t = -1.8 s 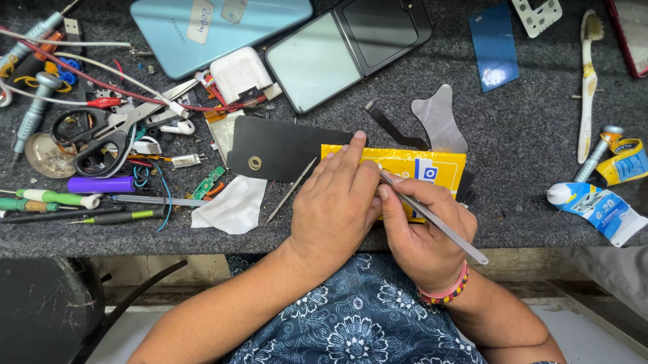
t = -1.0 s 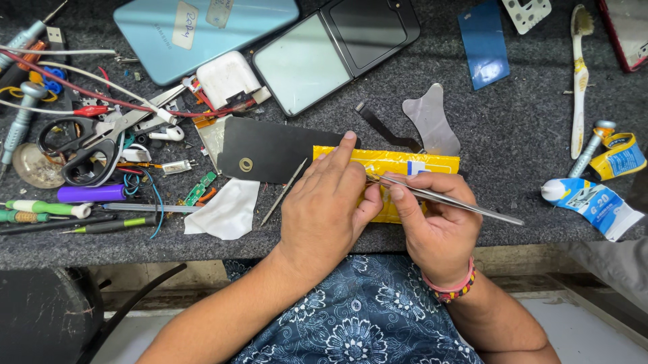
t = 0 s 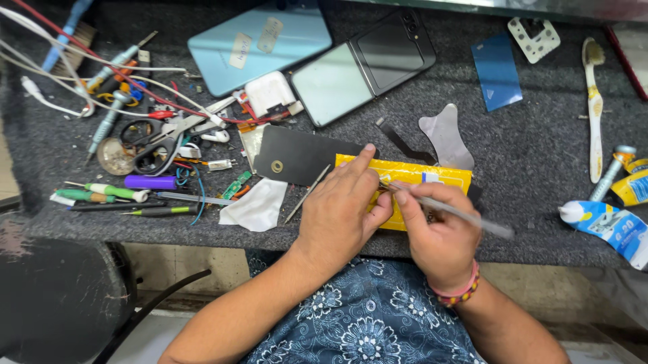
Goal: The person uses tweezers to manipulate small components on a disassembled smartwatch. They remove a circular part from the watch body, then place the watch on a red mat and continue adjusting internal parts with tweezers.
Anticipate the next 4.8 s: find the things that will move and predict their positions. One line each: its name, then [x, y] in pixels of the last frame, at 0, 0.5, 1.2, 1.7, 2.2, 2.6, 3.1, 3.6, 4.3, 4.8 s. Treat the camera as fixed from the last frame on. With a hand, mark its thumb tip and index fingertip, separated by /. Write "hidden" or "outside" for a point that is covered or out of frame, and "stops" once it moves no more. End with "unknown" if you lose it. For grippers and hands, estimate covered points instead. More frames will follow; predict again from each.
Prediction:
metal tweezers: [448, 209] [421, 240] [445, 198] [444, 195] [445, 188] [444, 193] [410, 241] [451, 202] [447, 201] [411, 168]
yellow wipe packet: [403, 180] [416, 192] [394, 189] [391, 185] [392, 184] [392, 183] [393, 181] [388, 194] [393, 187] [391, 193]
left hand: [387, 198]/[373, 182] [390, 209]/[386, 181] [378, 197]/[363, 182] [376, 199]/[363, 182] [377, 198]/[364, 184] [377, 198]/[366, 181] [371, 204]/[364, 180] [377, 196]/[364, 182] [371, 201]/[360, 189] [367, 204]/[364, 188]
right hand: [403, 197]/[412, 189] [391, 204]/[400, 199] [400, 195]/[409, 185] [397, 194]/[407, 185] [397, 191]/[403, 182] [393, 191]/[398, 182] [374, 199]/[382, 196] [400, 192]/[407, 183] [401, 201]/[405, 188] [400, 190]/[397, 194]

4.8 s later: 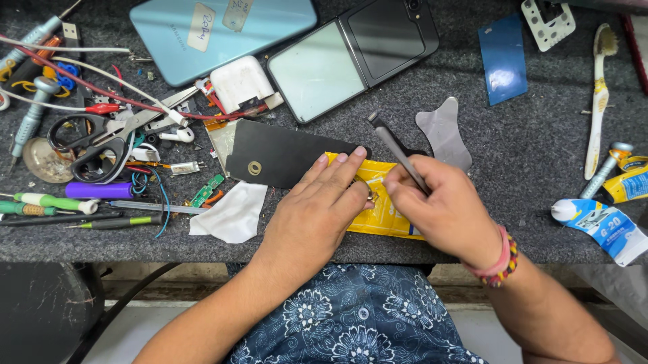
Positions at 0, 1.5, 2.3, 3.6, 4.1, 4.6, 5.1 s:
metal tweezers: [407, 165] [397, 197] [465, 169] [448, 203] [406, 257] [385, 259] [394, 250]
round black and gold smartwatch body: [370, 197] [370, 198] [366, 195] [372, 197] [365, 194] [355, 191] [361, 189]
yellow wipe packet: [387, 196] [390, 185] [391, 198] [394, 185] [389, 187] [381, 189] [386, 184]
left hand: [360, 208]/[357, 191] [357, 206]/[354, 195] [372, 209]/[355, 194] [361, 206]/[360, 194] [358, 204]/[353, 187] [361, 196]/[355, 166] [356, 197]/[350, 176]
right hand: [395, 189]/[392, 192] [385, 202]/[375, 191] [450, 171]/[419, 177] [386, 201]/[396, 193] [365, 212]/[368, 208] [361, 213]/[355, 209] [360, 203]/[360, 199]

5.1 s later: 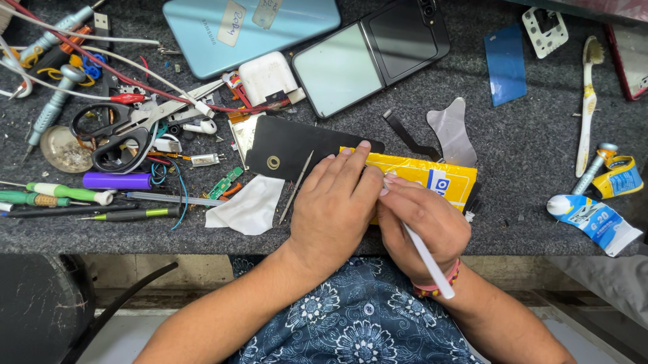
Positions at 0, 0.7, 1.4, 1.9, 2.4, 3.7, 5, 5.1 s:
metal tweezers: [416, 241] [468, 193] [452, 231] [421, 247] [455, 225] [411, 244] [461, 180] [463, 188]
yellow wipe packet: [407, 177] [411, 185] [426, 171] [424, 175] [427, 173] [425, 176] [415, 188] [417, 186]
left hand: [376, 189]/[372, 168] [394, 191]/[380, 175] [395, 191]/[382, 178] [381, 201]/[379, 176] [391, 192]/[377, 169] [372, 197]/[373, 165] [392, 186]/[376, 167] [391, 185]/[373, 167]
right hand: [381, 195]/[384, 190] [417, 188]/[417, 178] [406, 199]/[416, 188] [391, 204]/[400, 195] [403, 198]/[408, 185] [386, 203]/[392, 194] [409, 184]/[410, 172] [407, 186]/[409, 175]

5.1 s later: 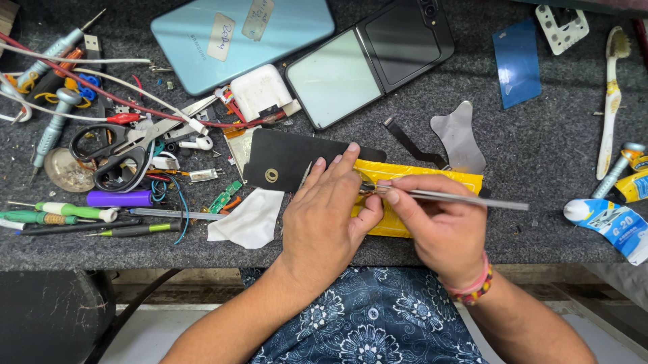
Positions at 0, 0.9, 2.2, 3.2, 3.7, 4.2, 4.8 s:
metal tweezers: [451, 197] [392, 259] [429, 231] [395, 258] [447, 181] [443, 182] [441, 197]
yellow wipe packet: [401, 197] [406, 187] [405, 182] [405, 186] [395, 203] [395, 205] [403, 193]
left hand: [376, 197]/[356, 179] [355, 207]/[354, 176] [372, 204]/[360, 184] [355, 202]/[355, 177] [373, 194]/[358, 181] stops
right hand: [394, 196]/[395, 185] [369, 213]/[367, 206] [377, 203]/[381, 193] [366, 209]/[366, 198] [392, 186]/[393, 169] [389, 189]/[390, 176] [383, 193]/[386, 181]

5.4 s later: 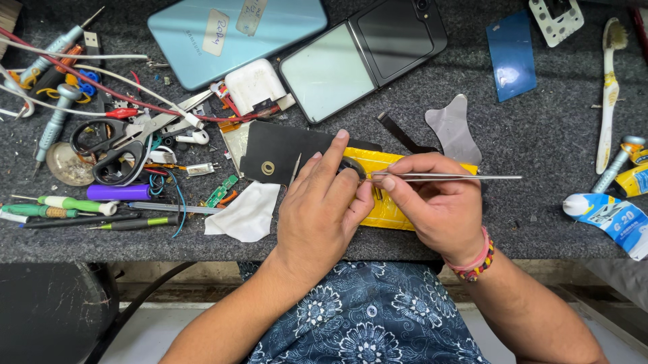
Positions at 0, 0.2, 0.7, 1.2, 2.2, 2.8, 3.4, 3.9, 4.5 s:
metal tweezers: [444, 176] [442, 179] [413, 232] [417, 232] [459, 183] [414, 144] stops
round black and gold smartwatch body: [351, 171] [351, 171] [351, 171] [350, 171] [352, 174] [388, 203] [384, 196] [383, 196] [377, 197]
yellow wipe packet: [393, 197] [393, 197] [404, 173] [403, 173] [398, 196] [412, 184] stops
left hand: [367, 185]/[353, 174] [368, 186]/[353, 174] [363, 195]/[351, 176] [362, 190]/[351, 173] [369, 190]/[352, 181] [389, 230]/[403, 222] [380, 227]/[385, 165] [373, 219]/[383, 168] [372, 216]/[374, 159]
right hand: [390, 181]/[392, 170] [388, 182]/[390, 172] [371, 198]/[377, 190] [374, 196]/[376, 189] [401, 174]/[402, 166] [392, 217]/[393, 172] [391, 220]/[392, 173] [391, 222]/[391, 175] [385, 219]/[389, 175]

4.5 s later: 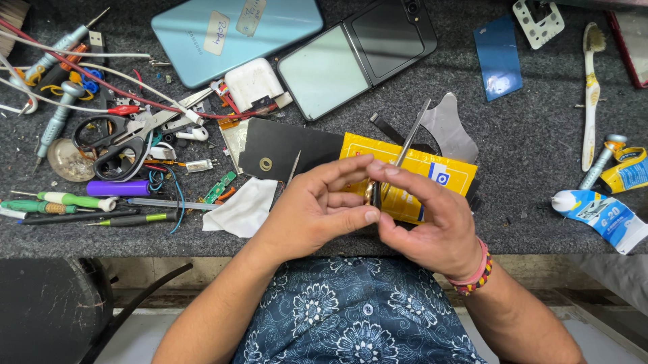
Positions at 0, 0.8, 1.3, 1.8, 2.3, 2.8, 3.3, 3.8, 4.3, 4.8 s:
round black and gold smartwatch body: [375, 194] [374, 190] [373, 190] [372, 194] [371, 197] [366, 189] [367, 183] [367, 183] [358, 187] [352, 191]
left hand: [369, 213]/[371, 158] [371, 225]/[374, 165] [364, 213]/[375, 170] [362, 216]/[376, 176] [363, 214]/[373, 174] [354, 195]/[364, 152] [348, 173]/[372, 173] [345, 170]/[374, 175] [338, 170]/[379, 176] [329, 172]/[377, 175]
right hand: [382, 216]/[385, 172] [380, 212]/[389, 172] [380, 219]/[386, 172] [376, 220]/[379, 173] [377, 217]/[377, 173] [373, 210]/[377, 173] [383, 198]/[381, 175] [385, 190]/[383, 173] [430, 166]/[432, 153] [414, 172]/[421, 148]

